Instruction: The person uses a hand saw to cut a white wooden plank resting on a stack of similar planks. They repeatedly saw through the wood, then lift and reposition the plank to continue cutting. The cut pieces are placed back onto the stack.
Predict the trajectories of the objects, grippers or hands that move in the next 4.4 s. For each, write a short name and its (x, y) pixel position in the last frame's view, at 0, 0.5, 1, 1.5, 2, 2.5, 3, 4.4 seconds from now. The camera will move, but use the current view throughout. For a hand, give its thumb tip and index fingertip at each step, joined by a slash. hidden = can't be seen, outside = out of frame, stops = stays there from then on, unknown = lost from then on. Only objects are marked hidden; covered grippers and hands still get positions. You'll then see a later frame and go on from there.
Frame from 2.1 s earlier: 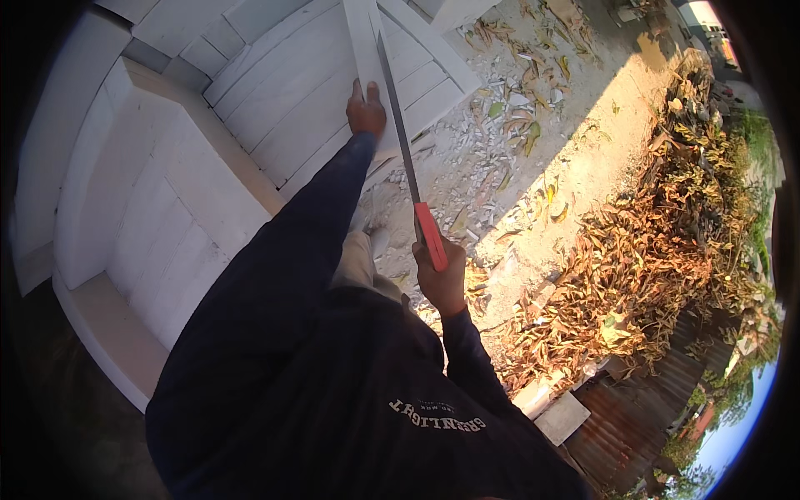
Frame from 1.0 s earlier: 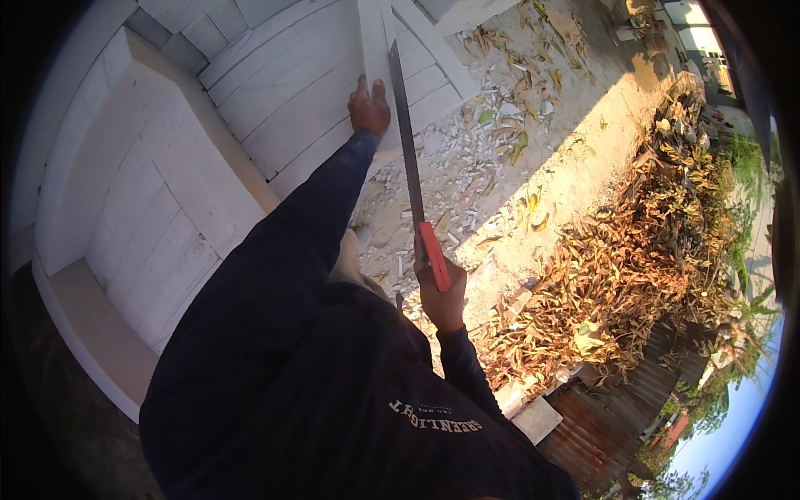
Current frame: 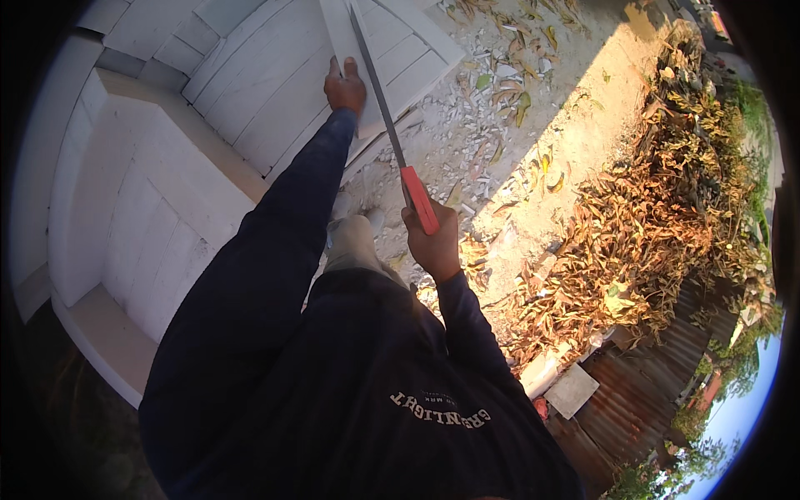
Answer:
hand saw with red handle: (394, 137) (403, 169) (394, 138) (395, 150) (402, 186) (401, 178) (392, 140) (397, 163)
right hand: (407, 211)/(412, 215) (409, 226)/(414, 232) (408, 211)/(406, 192) (407, 219)/(408, 212) (415, 249)/(418, 236) (413, 249)/(418, 227) (405, 214)/(405, 204) (410, 236)/(411, 233)

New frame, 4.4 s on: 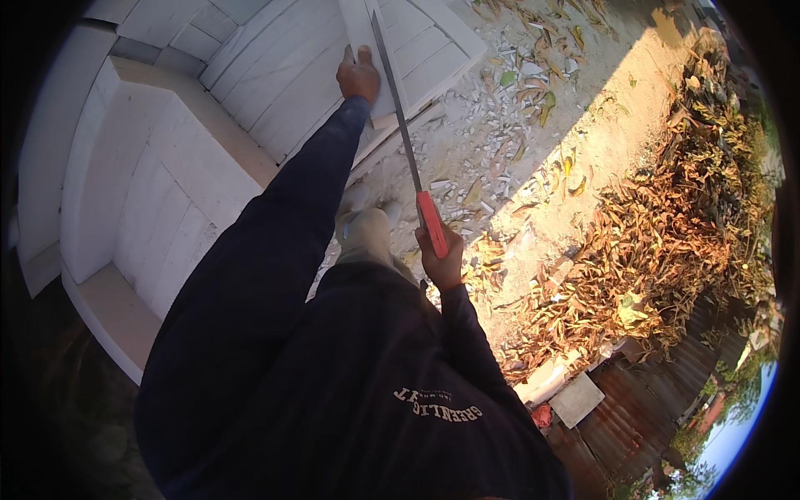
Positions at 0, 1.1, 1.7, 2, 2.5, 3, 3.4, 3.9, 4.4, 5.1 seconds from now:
hand saw with red handle: (411, 157) (422, 194) (406, 153) (402, 145) (390, 106) (385, 95) (384, 91) (385, 91) (388, 89) (390, 99)
long white plank: (365, 32) (368, 32) (364, 25) (365, 25) (365, 21) (363, 18) stops
right hand: (421, 234)/(422, 230) (428, 261)/(430, 262) (416, 232)/(419, 233) (412, 218)/(415, 216) (403, 177)/(407, 184) (396, 166)/(402, 174) (394, 165)/(400, 172) (398, 166)/(403, 172) (411, 162)/(412, 168) (414, 179)/(416, 183)

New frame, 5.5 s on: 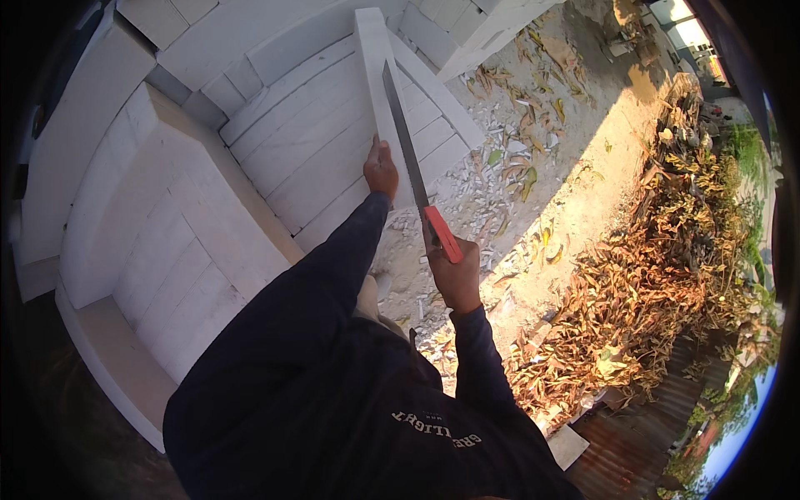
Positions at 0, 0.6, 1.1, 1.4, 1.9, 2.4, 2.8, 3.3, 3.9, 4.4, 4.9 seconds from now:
hand saw with red handle: (418, 180) (419, 181) (422, 186) (418, 200) (413, 190) (418, 180) (419, 188) (412, 193) (422, 228) (413, 192) (417, 227)
right hand: (435, 250)/(438, 257) (442, 250)/(444, 256) (442, 254)/(452, 267) (430, 270)/(439, 276) (430, 259)/(432, 265) (436, 258)/(440, 267) (432, 261)/(436, 267) (416, 259)/(422, 268) (428, 288)/(433, 295) (427, 259)/(424, 257) (427, 293)/(429, 300)

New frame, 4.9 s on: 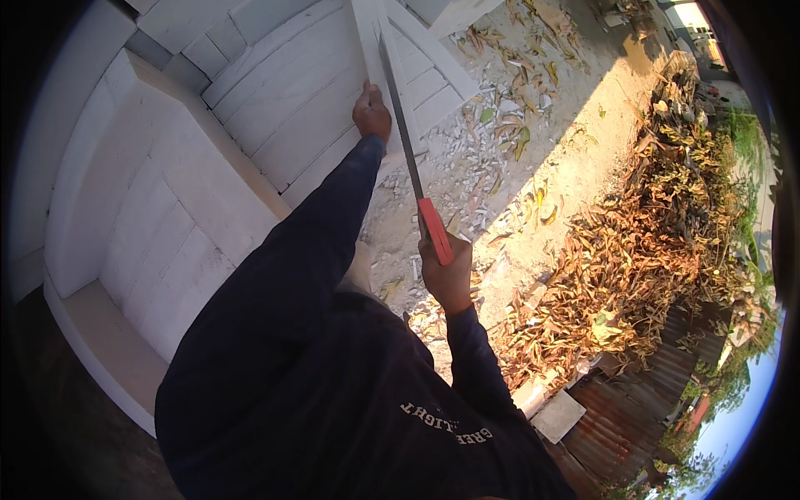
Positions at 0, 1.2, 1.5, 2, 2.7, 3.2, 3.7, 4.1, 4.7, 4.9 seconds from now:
hand saw with red handle: (414, 170) (417, 189) (412, 176) (419, 198) (406, 181) (415, 214) (415, 184) (413, 190) (409, 201) (418, 220)
long white plank: (381, 57) (381, 61) (381, 63) (386, 64) (380, 71) (379, 65) (385, 63) (386, 66) (376, 74) (380, 76)
right hand: (426, 241)/(428, 248) (425, 248)/(428, 256) (423, 244)/(429, 254) (427, 260)/(430, 268) (415, 251)/(416, 247) (421, 271)/(421, 267) (425, 247)/(424, 241) (418, 260)/(419, 255) (412, 266)/(423, 231) (422, 294)/(435, 257)

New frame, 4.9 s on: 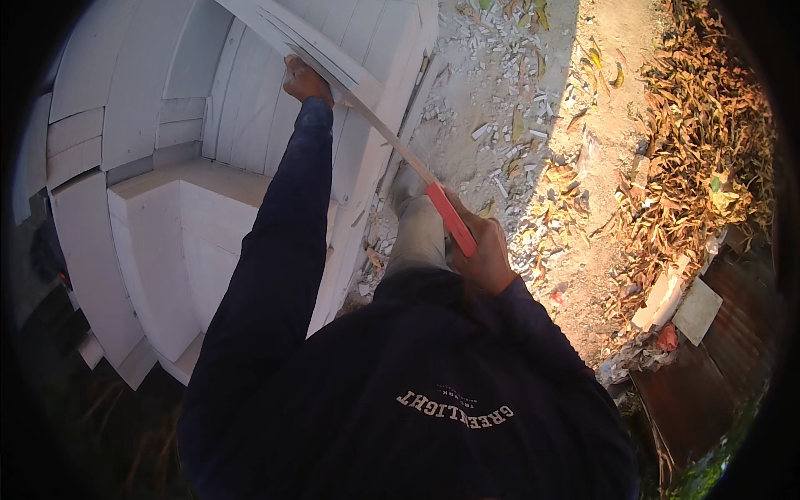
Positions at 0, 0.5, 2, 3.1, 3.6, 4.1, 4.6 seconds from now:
hand saw with red handle: (404, 152) (371, 120) (365, 121) (372, 126) stops
long white plank: (305, 43) (304, 49) (290, 36) (289, 36) stops
right hand: (452, 232)/(445, 183) (418, 181)/(405, 142) (413, 194)/(399, 147) (410, 196)/(405, 154) (420, 196)/(416, 156) (423, 198)/(436, 205) (436, 207)/(433, 163)

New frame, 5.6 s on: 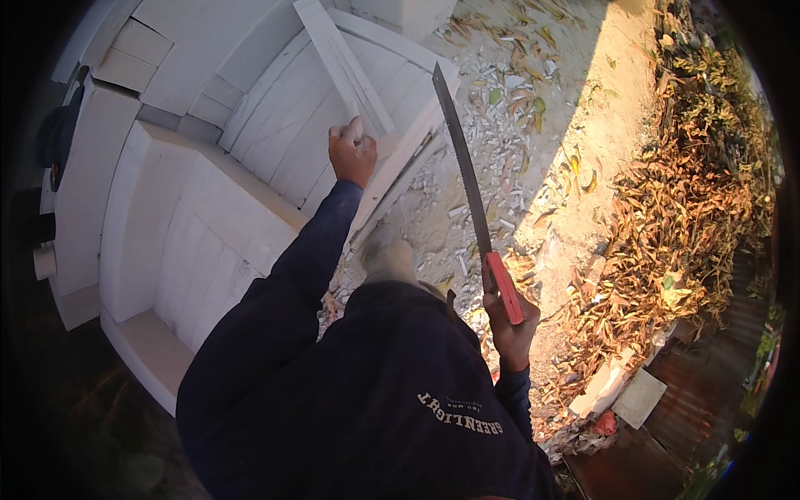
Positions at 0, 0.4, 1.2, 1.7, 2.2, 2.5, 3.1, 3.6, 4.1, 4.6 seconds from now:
hand saw with red handle: (478, 215) (428, 199) (427, 199) (428, 196) (456, 184) (453, 176) (420, 174) (409, 162) (407, 152) (394, 132)
left hand: (367, 139)/(361, 120) (353, 232)/(337, 219) (375, 130)/(359, 125) (377, 132)/(366, 123) (377, 108)/(354, 80) (370, 98)/(345, 79) (362, 111)/(344, 93) stops
right hand: (488, 299)/(491, 287) (455, 268)/(458, 266) (458, 263)/(464, 272) (454, 266)/(462, 272) (479, 263)/(481, 261) (474, 253)/(476, 245) (450, 241)/(455, 244) (443, 239)/(441, 196) (438, 219)/(439, 216) (429, 192)/(433, 194)

